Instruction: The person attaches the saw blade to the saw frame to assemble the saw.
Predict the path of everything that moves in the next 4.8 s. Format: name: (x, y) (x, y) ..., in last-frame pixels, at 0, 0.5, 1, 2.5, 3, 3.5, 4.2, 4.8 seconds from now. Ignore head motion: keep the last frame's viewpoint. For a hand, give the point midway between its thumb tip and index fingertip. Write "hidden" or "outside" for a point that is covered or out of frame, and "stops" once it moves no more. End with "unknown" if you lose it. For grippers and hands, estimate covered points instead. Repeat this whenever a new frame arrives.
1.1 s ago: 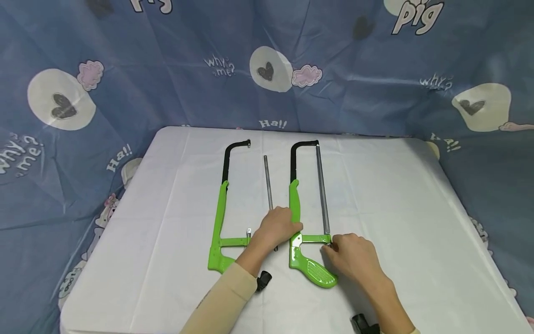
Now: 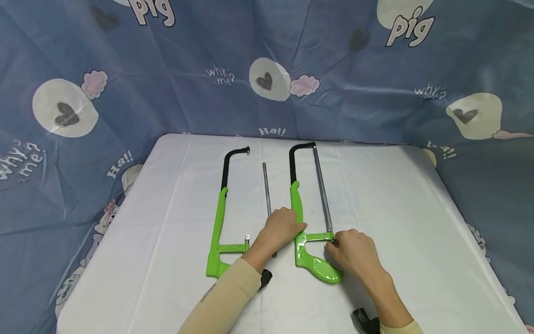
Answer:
left hand: (293, 228) (295, 229) (275, 218) (213, 212) (214, 212) (218, 212) stops
right hand: (329, 249) (328, 247) (321, 232) (281, 221) (272, 224) (268, 233) (271, 232) (267, 236)

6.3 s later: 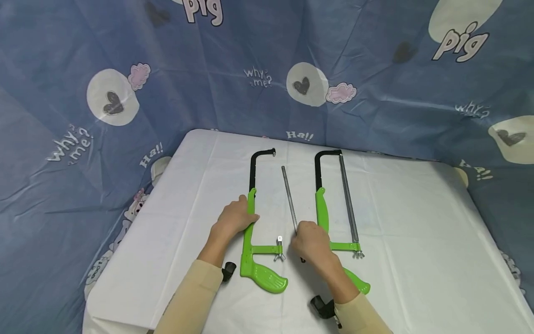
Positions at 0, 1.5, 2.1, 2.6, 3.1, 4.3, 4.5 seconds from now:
thin metal saw blade: (293, 214) (289, 213) (288, 213) (289, 213) (289, 213) (283, 197) (283, 197)
right hand: (296, 242) (298, 234) (296, 234) (295, 231) (293, 225) (283, 208) (281, 207)

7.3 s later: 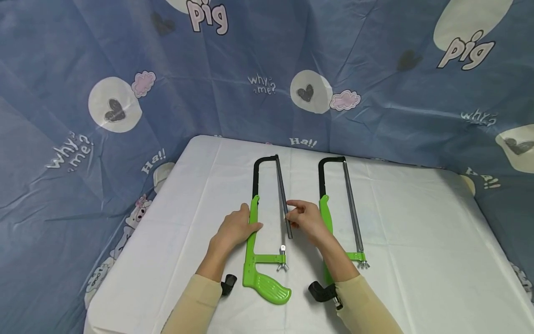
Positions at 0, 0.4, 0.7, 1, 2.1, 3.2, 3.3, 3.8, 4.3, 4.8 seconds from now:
left hand: (250, 222) (250, 221) (249, 222) (250, 221) (249, 221) (249, 221) (249, 221) (264, 233) (273, 262) (276, 263)
right hand: (281, 209) (280, 207) (281, 209) (280, 210) (278, 224) stops

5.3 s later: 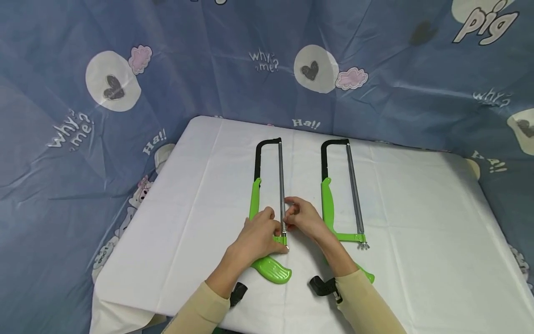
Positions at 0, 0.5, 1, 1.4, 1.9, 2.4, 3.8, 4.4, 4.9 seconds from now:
left hand: (277, 245) (276, 245) (271, 243) (274, 237) stops
right hand: (280, 209) (279, 210) (280, 219) (284, 219) (288, 235) (289, 236) (284, 240) (290, 240) (289, 239)

